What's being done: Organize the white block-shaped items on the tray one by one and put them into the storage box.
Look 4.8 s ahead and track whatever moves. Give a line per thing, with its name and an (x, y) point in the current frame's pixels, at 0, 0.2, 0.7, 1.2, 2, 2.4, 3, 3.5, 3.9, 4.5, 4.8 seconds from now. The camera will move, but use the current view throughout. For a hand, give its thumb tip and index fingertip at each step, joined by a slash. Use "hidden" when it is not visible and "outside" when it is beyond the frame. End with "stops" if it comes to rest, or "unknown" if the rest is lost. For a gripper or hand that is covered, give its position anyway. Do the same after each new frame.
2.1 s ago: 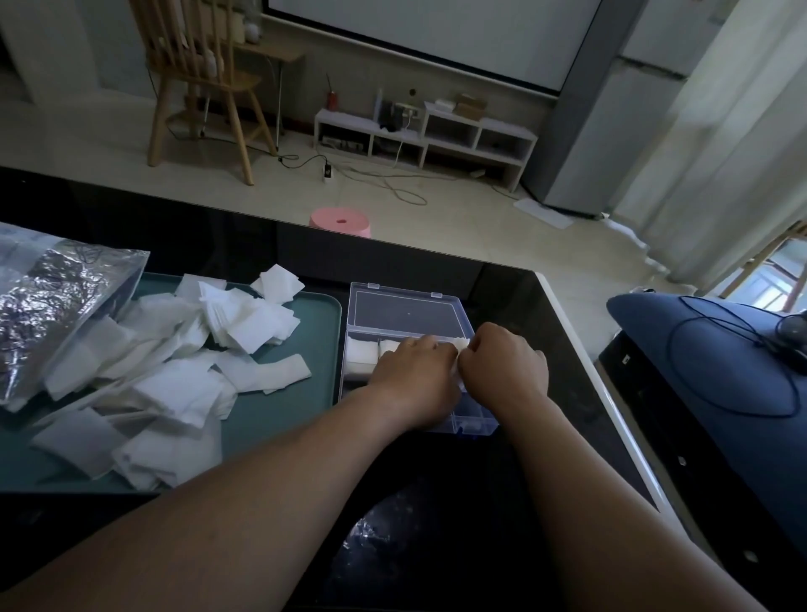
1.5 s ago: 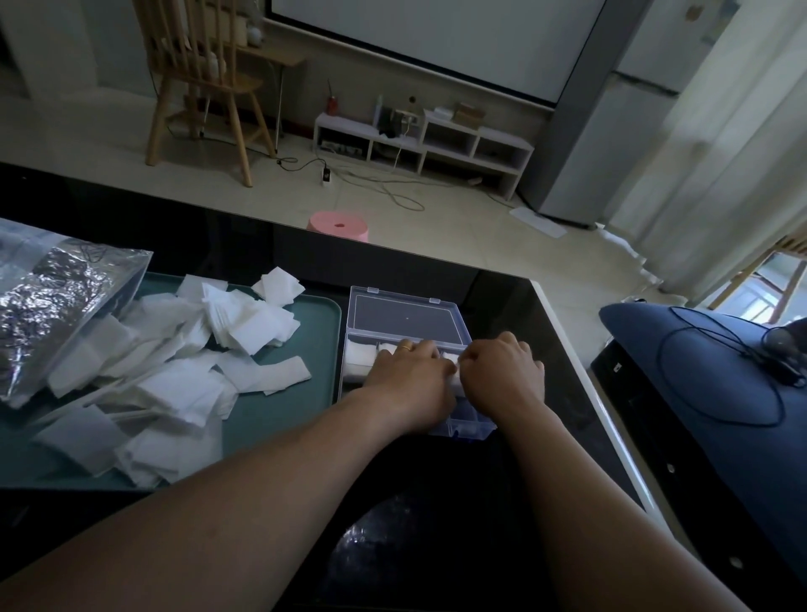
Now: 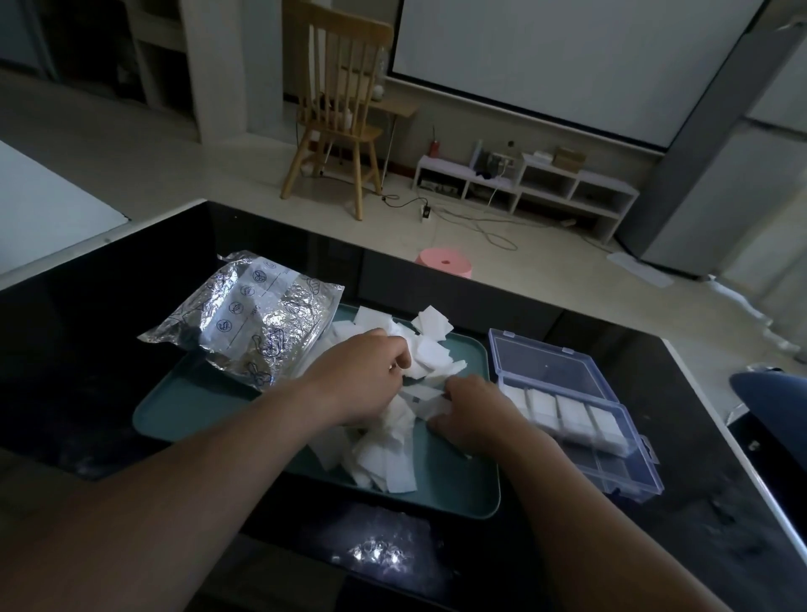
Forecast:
stack of white square pads: (400, 368) (410, 377) hidden hidden (423, 358) (393, 337) (387, 346) (381, 344) (381, 349) (424, 371) (420, 361)
left hand: (396, 364)/(407, 366) (400, 369)/(411, 373) (409, 373)/(420, 375) (417, 370)/(427, 371) (424, 332)/(444, 345) (413, 313)/(421, 321) (407, 322)/(415, 329) (401, 320)/(408, 327) (403, 327)/(406, 331) (451, 331)/(465, 349) (436, 323)/(455, 341)
right hand: (427, 418)/(441, 398) (440, 402)/(444, 405) (458, 441)/(466, 427) (444, 431)/(455, 422) (412, 371)/(428, 341) (453, 312)/(458, 315) (427, 392)/(447, 372) (442, 391)/(436, 384) (435, 419)/(445, 413) (443, 351)/(461, 361) (419, 359)/(435, 357)

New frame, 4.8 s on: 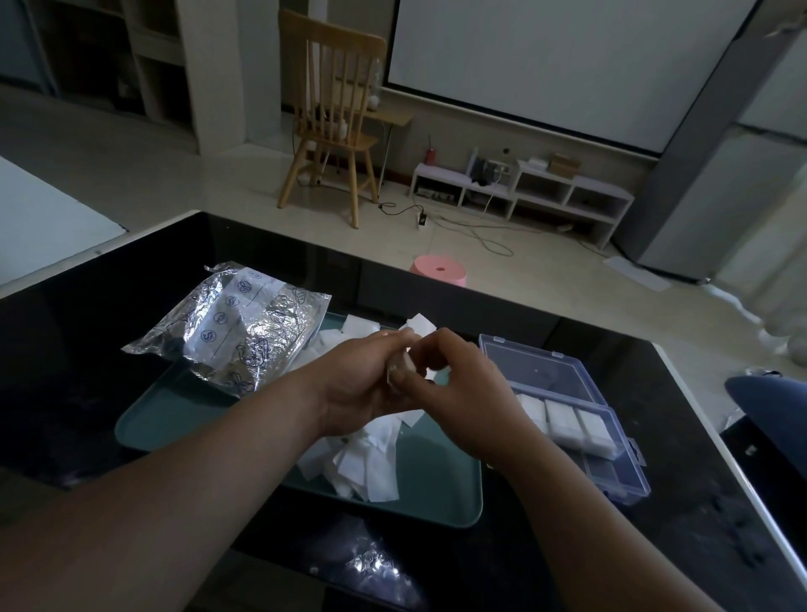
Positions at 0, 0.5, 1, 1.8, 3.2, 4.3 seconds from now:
stack of white square pads: (400, 370) (398, 376) (411, 370) (354, 352) (392, 370) (392, 376)
left hand: (415, 332)/(435, 348) (409, 321)/(447, 355) (420, 326)/(452, 356) (375, 330)/(378, 330) (407, 327)/(421, 352) (408, 319)/(441, 360)
right hand: (396, 368)/(414, 366) (392, 402)/(411, 376) (397, 396)/(424, 369) (413, 399)/(416, 384) (423, 348)/(410, 346) (381, 403)/(406, 379)

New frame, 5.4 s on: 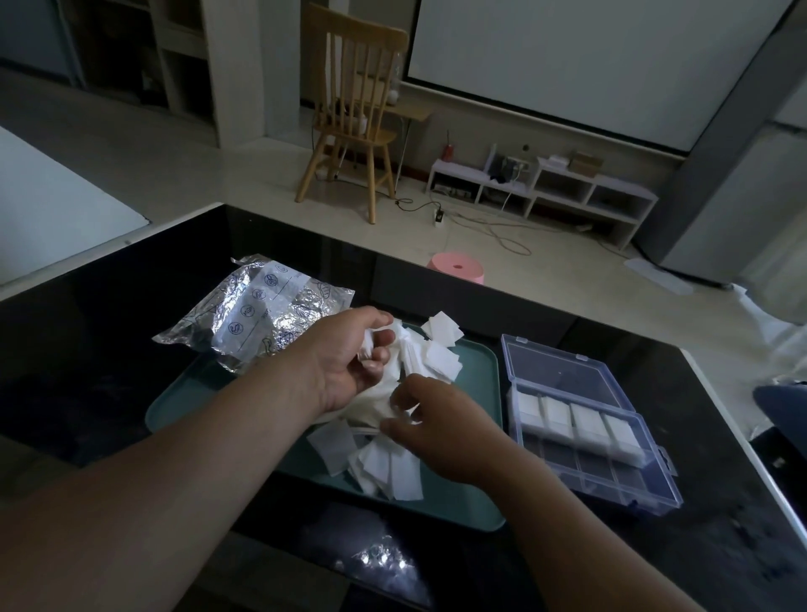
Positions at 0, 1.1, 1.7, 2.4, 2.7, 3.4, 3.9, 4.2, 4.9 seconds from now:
stack of white square pads: (367, 346) (398, 366) (392, 373) (360, 352) (374, 357) (419, 381) (451, 397) (472, 402) (561, 388)
left hand: (391, 326)/(390, 323) (416, 313)/(426, 343) (421, 313)/(431, 352) (393, 306)/(383, 330) (406, 318)/(399, 341) (446, 339)/(452, 362) (473, 343)/(496, 379) (481, 337)/(524, 394) (548, 369)/(557, 365)
right hand: (380, 419)/(394, 403) (415, 367)/(412, 364) (386, 386)/(406, 370) (392, 416)/(400, 418) (425, 408)/(429, 426) (465, 363)/(456, 374) (436, 419)/(465, 389) (454, 432)/(485, 399) (572, 386)/(570, 392)

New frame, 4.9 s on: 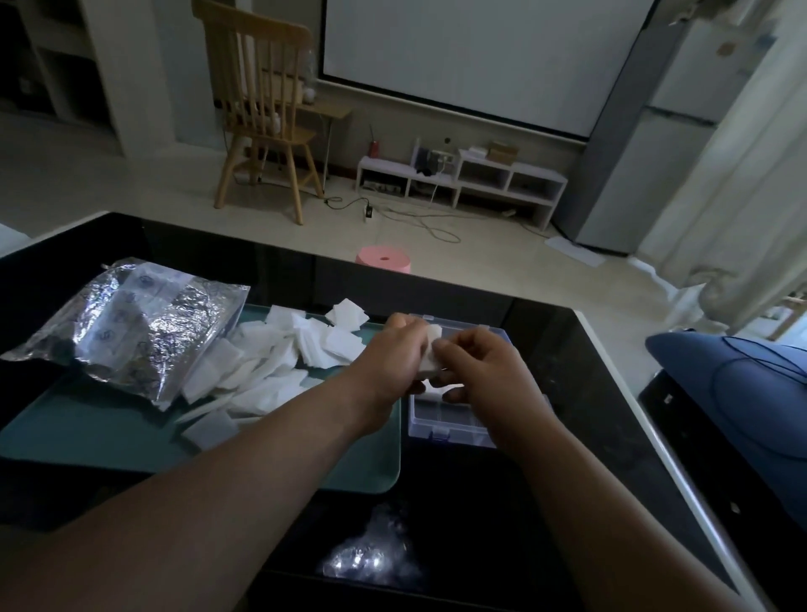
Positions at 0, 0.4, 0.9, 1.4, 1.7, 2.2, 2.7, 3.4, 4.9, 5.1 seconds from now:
stack of white square pads: (430, 350) (450, 375) (431, 401) (432, 408) (428, 409) (428, 409) (428, 409) hidden hidden hidden
bunch of white square pads: hidden hidden hidden hidden hidden hidden (277, 349) (252, 287) (291, 343) (260, 337)
left hand: (419, 335)/(430, 330) (423, 360)/(427, 347) (418, 395)/(432, 374) (424, 397)/(422, 404) (411, 372)/(418, 371) (262, 337)/(263, 324) (272, 360)/(260, 347) (251, 293)/(265, 275) (305, 304)/(323, 313) (276, 309)/(282, 306)
right hand: (439, 346)/(439, 353) (457, 376)/(467, 376) (439, 407)/(448, 409) (434, 411)/(446, 417) (436, 383)/(441, 397) (346, 350)/(343, 358) (322, 359)/(315, 362) (322, 389)/(331, 394) (299, 332)/(291, 341) (316, 368)/(316, 374)

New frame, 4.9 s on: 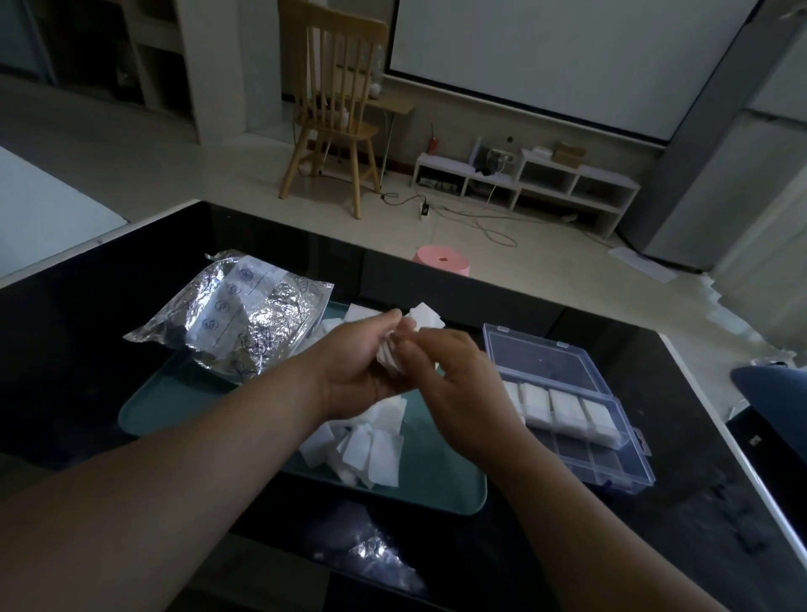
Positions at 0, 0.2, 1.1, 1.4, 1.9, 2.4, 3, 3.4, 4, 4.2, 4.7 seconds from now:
bunch of white square pads: (390, 352) (356, 342) (372, 375) (396, 415) (395, 385) (396, 390) (403, 402) (412, 387) (390, 368) (365, 363) (349, 357)
left hand: (403, 313)/(420, 323) (374, 316)/(379, 312) (403, 360)/(404, 359) (434, 365)/(451, 397) (425, 344)/(428, 359) (419, 357)/(429, 357) (432, 340)/(448, 378) (429, 350)/(466, 361) (411, 329)/(418, 345) (386, 338)/(390, 336) (368, 336)/(378, 333)
right hand: (405, 344)/(392, 350) (410, 379)/(408, 384) (447, 398)/(449, 402) (441, 397)/(441, 396) (456, 362)/(452, 368) (453, 354)/(443, 368) (409, 392)/(432, 371) (410, 412)/(437, 380) (437, 355)/(446, 363) (403, 430)/(411, 430) (360, 456)/(395, 444)

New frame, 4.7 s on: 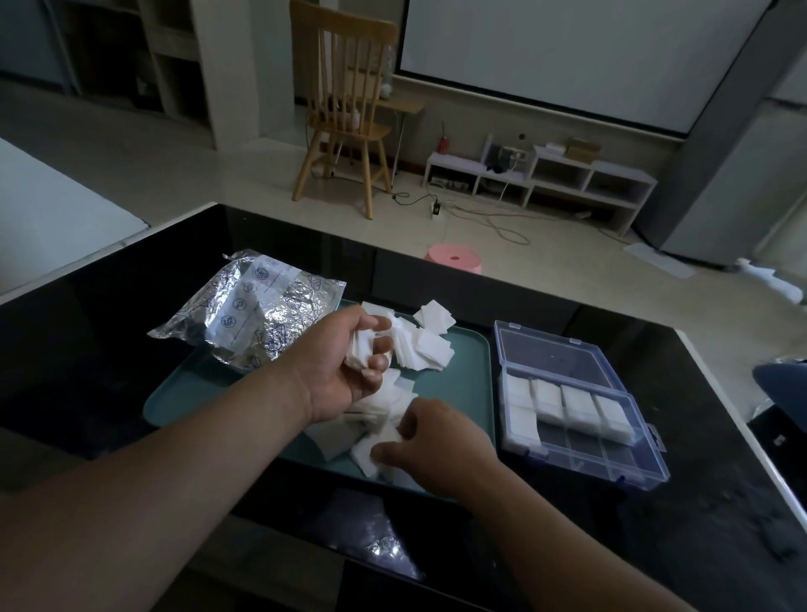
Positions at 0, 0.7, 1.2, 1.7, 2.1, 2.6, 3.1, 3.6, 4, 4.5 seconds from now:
bunch of white square pads: (362, 351) (381, 374) (370, 356) (376, 365) (373, 357) (409, 374) (419, 377) (439, 380) (464, 400) (513, 397)
left hand: (380, 331)/(390, 328) (418, 338)/(426, 355) (399, 342)/(404, 327) (404, 351)/(414, 337) (405, 352)/(408, 332) (431, 346)/(440, 341) (442, 339)/(465, 357) (449, 338)/(487, 365) (474, 345)/(511, 386) (510, 347)/(536, 374)
right hand: (373, 448)/(408, 437) (429, 372)/(423, 377) (396, 446)/(374, 422) (387, 461)/(374, 424) (433, 382)/(435, 386) (425, 363)/(432, 371) (410, 404)/(439, 374) (430, 412)/(454, 380) (446, 440)/(479, 398) (499, 415)/(523, 396)

